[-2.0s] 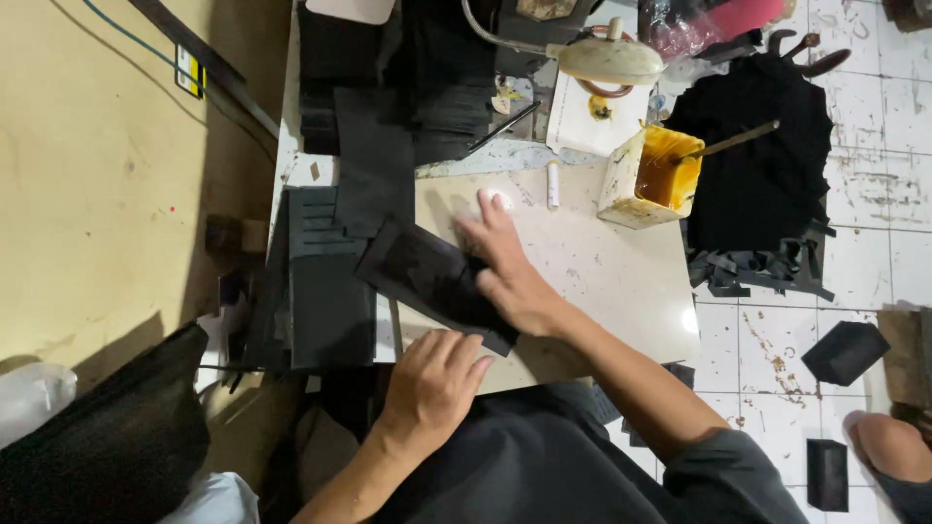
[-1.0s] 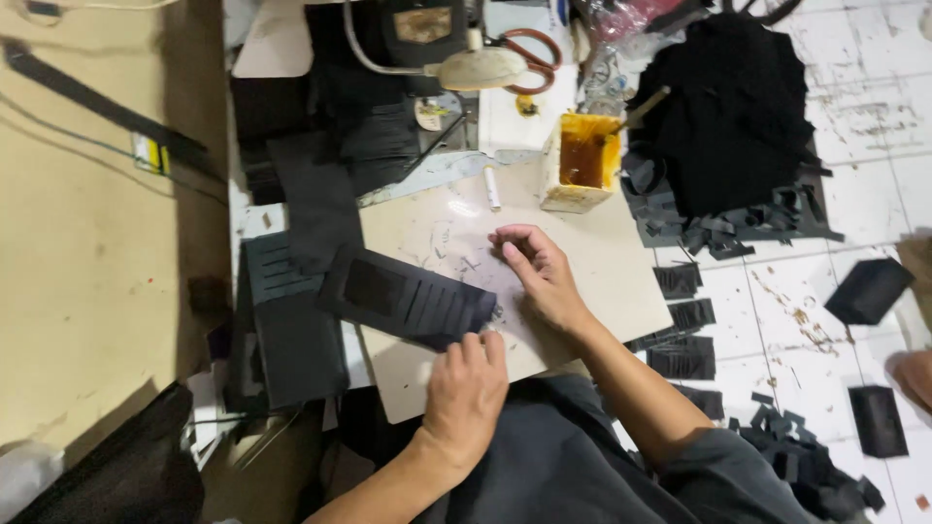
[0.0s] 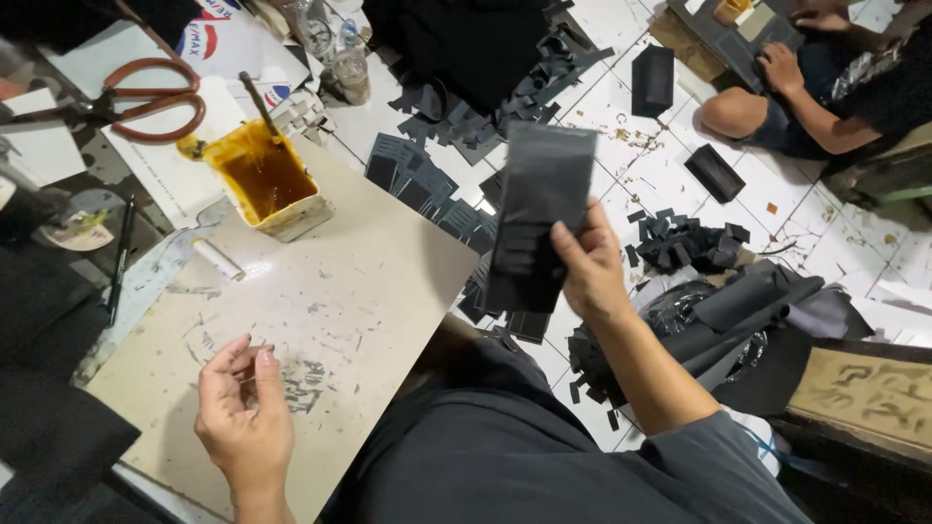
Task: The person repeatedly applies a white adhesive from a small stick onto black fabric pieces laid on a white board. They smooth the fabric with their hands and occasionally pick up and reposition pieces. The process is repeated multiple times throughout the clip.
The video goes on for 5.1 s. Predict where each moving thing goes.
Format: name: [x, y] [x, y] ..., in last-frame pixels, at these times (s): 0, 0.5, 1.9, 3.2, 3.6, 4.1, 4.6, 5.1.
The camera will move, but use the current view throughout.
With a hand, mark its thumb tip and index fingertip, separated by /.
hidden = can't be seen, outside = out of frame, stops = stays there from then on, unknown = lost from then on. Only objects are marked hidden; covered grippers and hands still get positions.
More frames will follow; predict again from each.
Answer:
black slotted wallet panel with lining: [539, 215] [609, 223] hidden hidden hidden hidden hidden hidden
black slotted wallet panel: outside outside outside outside outside [244, 393] [231, 392] [223, 394]
small white glue stick: [220, 261] [220, 261] [189, 247] [290, 281] [334, 199] [288, 151] [290, 157] [305, 163]
left hand: [266, 358]/[246, 343] [249, 355]/[228, 346] [223, 367]/[209, 359] outside outside [215, 386]/[198, 372] [200, 382]/[184, 368] [204, 387]/[174, 374]
right hand: [555, 230]/[555, 199] [649, 233]/[656, 244] [188, 304]/[155, 282] [264, 315]/[263, 295] [310, 230]/[300, 192] [272, 167]/[238, 136] [270, 166]/[241, 139] [275, 178]/[253, 156]

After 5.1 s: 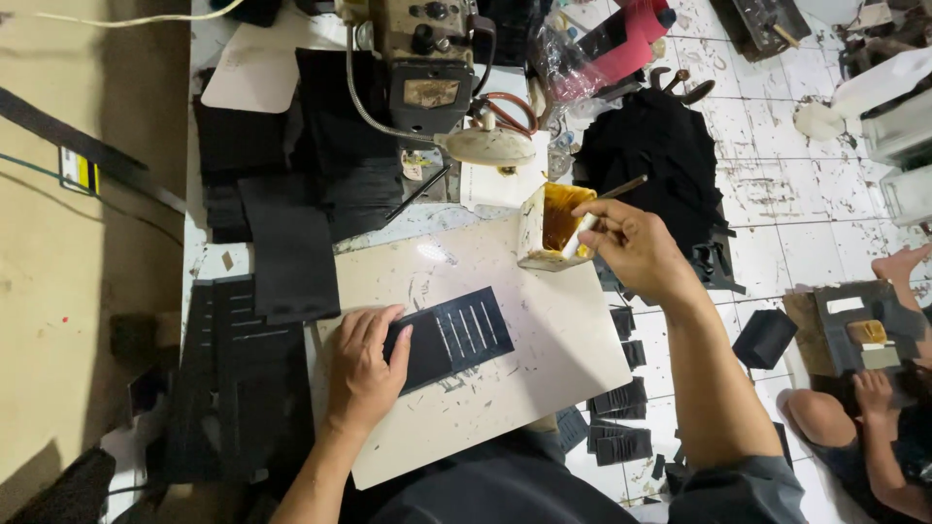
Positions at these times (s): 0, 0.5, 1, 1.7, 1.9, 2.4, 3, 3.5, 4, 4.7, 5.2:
small white glue stick: [580, 234] [521, 299] [431, 299] [439, 339] [444, 357] [441, 356] [438, 344] [440, 341] [446, 366] [441, 345] [437, 348]
right hand: [584, 237]/[577, 214] [517, 306]/[518, 275] [438, 301]/[425, 284] [451, 333]/[432, 329] [456, 352]/[434, 344] [456, 350]/[434, 348] [450, 335]/[427, 336] [457, 334]/[430, 333] [456, 361]/[438, 355] [456, 342]/[437, 335] [444, 342]/[422, 332]

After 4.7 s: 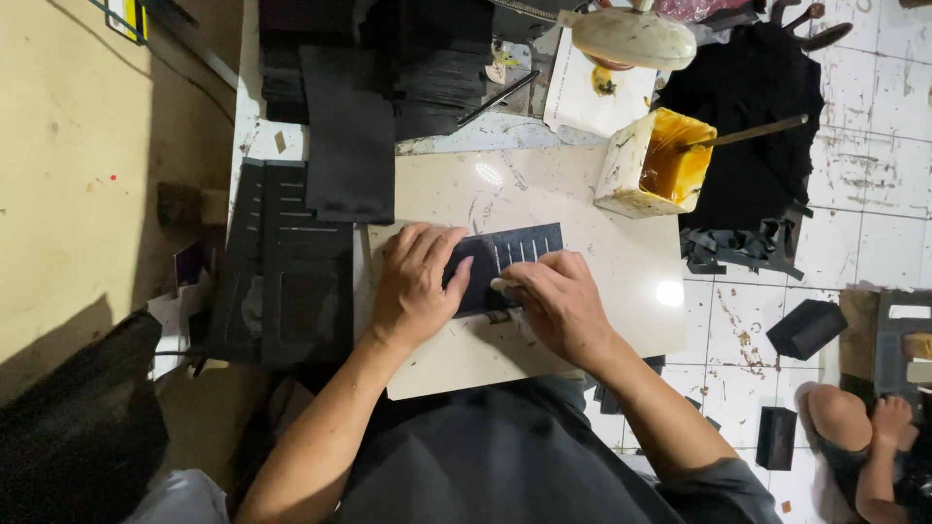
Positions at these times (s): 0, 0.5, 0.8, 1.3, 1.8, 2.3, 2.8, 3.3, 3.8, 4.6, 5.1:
black slotted wallet panel: [481, 272] [476, 267] [475, 272] [476, 269] [487, 269] [492, 272] [493, 272] [493, 272] [493, 270] [494, 270] [501, 273]
small white glue stick: [504, 284] [499, 286] [555, 276] [516, 288] [720, 185] [685, 230] [645, 281] [541, 249] [540, 299] [464, 269] [513, 223]
left hand: [474, 257]/[468, 230] [469, 255]/[461, 223] [465, 255]/[451, 237] [465, 255]/[452, 240] [472, 267]/[453, 251] [474, 295]/[456, 304] [467, 213]/[457, 171] [455, 210]/[449, 168] stops
right hand: [520, 284]/[501, 273] [507, 281]/[486, 266] [565, 278]/[556, 260] [524, 286]/[504, 277] [713, 192]/[731, 169] [677, 165]/[680, 135] [650, 285]/[638, 259] [540, 254]/[536, 233] [546, 298]/[533, 286] [469, 269]/[460, 259] [484, 340]/[470, 331]

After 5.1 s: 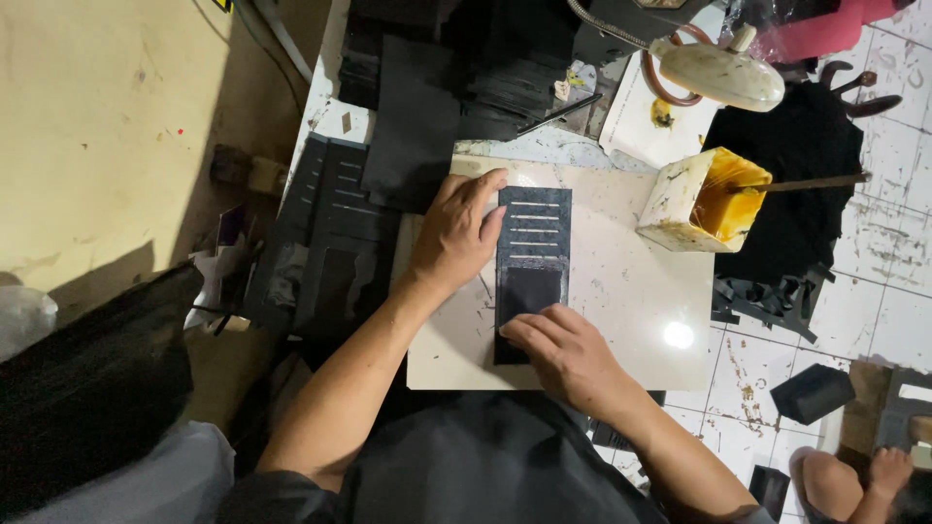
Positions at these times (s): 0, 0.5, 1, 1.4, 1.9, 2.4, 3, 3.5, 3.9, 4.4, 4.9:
small white glue stick: [557, 225] [606, 188] [600, 181] stops
thin black lining fabric piece: [414, 125] [414, 125] [414, 125] [414, 125] [418, 141] [430, 148] [445, 139] [511, 240] [513, 226] [589, 297] [543, 332]
bunch of black lining fabric pieces: hidden hidden hidden hidden hidden [409, 112] [402, 146] [441, 150] [437, 191] [430, 115] [425, 135]
left hand: [501, 210]/[506, 170] [501, 207]/[508, 169] [501, 212]/[511, 175] [451, 182]/[442, 150] [402, 169]/[397, 152] [424, 204]/[424, 189] [429, 172]/[423, 134] [492, 241]/[421, 180] [450, 194]/[428, 138] [425, 118]/[385, 67] [531, 305]/[536, 302]
right hand: [517, 334]/[504, 324] [604, 228]/[605, 195] [676, 285]/[645, 241] [602, 277]/[613, 244] [607, 285]/[615, 254] [436, 167]/[457, 100] [463, 165]/[495, 46] [525, 210]/[557, 87] [558, 208]/[590, 115] [622, 281]/[678, 187] [566, 363]/[596, 281]

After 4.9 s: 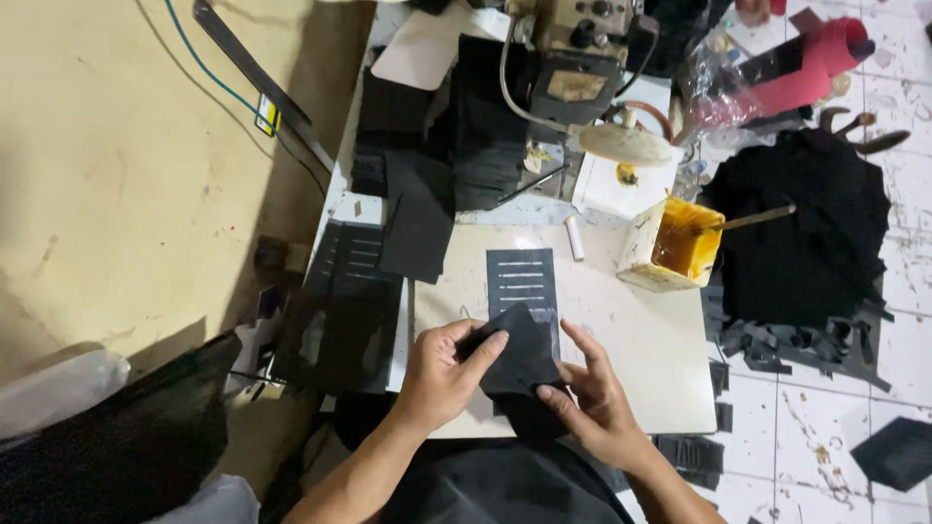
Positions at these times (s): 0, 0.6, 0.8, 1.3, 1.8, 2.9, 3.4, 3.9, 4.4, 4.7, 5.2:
thin black lining fabric piece: [521, 370] [542, 388] [549, 391] [521, 354] [521, 350] [520, 352] [522, 353] [533, 370] [543, 375] [538, 375] [527, 376]
left hand: [501, 344]/[507, 342] [519, 380]/[512, 397] [524, 395]/[518, 404] [502, 325]/[489, 339] [502, 324]/[488, 336] [501, 323]/[484, 337] [498, 346]/[491, 316] [525, 362]/[529, 328] [544, 359]/[533, 329] [533, 366]/[521, 327] [482, 325]/[500, 296]
right hand: [546, 398]/[563, 322] [576, 375]/[617, 316] [595, 398]/[650, 337] [549, 325]/[581, 280] [547, 323]/[578, 280] [543, 319]/[576, 274] [538, 310]/[580, 264] [564, 306]/[601, 259] [556, 309]/[593, 262] [552, 314]/[589, 263] [498, 320]/[515, 272]

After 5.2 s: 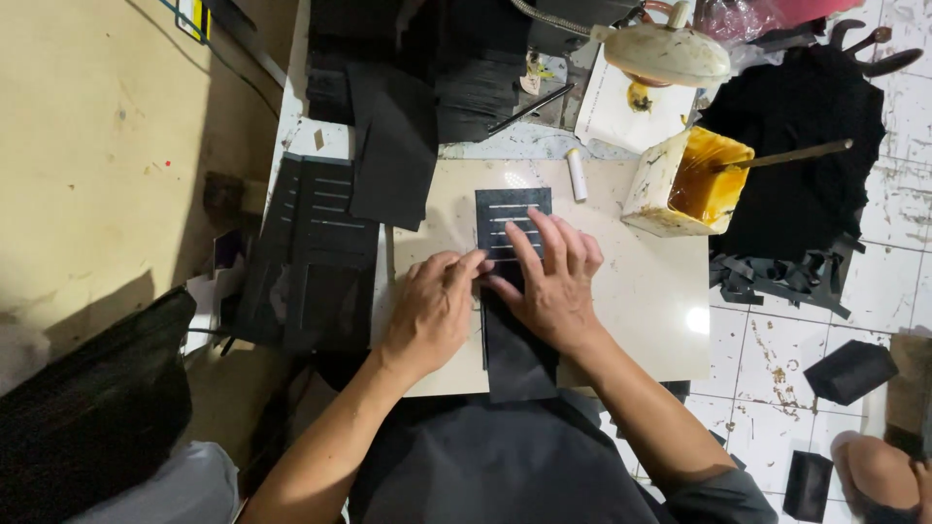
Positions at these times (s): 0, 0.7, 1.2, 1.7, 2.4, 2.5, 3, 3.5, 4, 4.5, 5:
black slotted wallet panel: [505, 256] [505, 256] [505, 256] [528, 269] [520, 306] [498, 285] [486, 308] [491, 313] [491, 313] [497, 300] [518, 324]
small white glue stick: [577, 175] [577, 175] [577, 175] [577, 175] [577, 175] [577, 175] [577, 175] [577, 175] [577, 175] [587, 169] [761, 194]
thin black lining fabric piece: [518, 338] [518, 328] [525, 343] [533, 345] [414, 302] [417, 306] [433, 307] [412, 309] [412, 309] [478, 283] [454, 343]
left hand: [469, 283]/[489, 250] [555, 420]/[570, 372] [476, 328]/[471, 293] [520, 288]/[489, 228] [550, 289]/[537, 224] [565, 336]/[565, 293] [422, 295]/[429, 276] [481, 358]/[476, 324] [358, 299]/[345, 271] [486, 299]/[472, 253] [487, 286]/[477, 253]
right hand: [485, 274]/[507, 221] [543, 239]/[552, 180] [572, 168]/[542, 115] [576, 277]/[588, 237] [573, 281]/[646, 227] [538, 293]/[612, 231] [526, 281]/[594, 205] [479, 262]/[493, 170] [399, 285]/[399, 197] [575, 189]/[588, 169] [755, 206]/[765, 183]

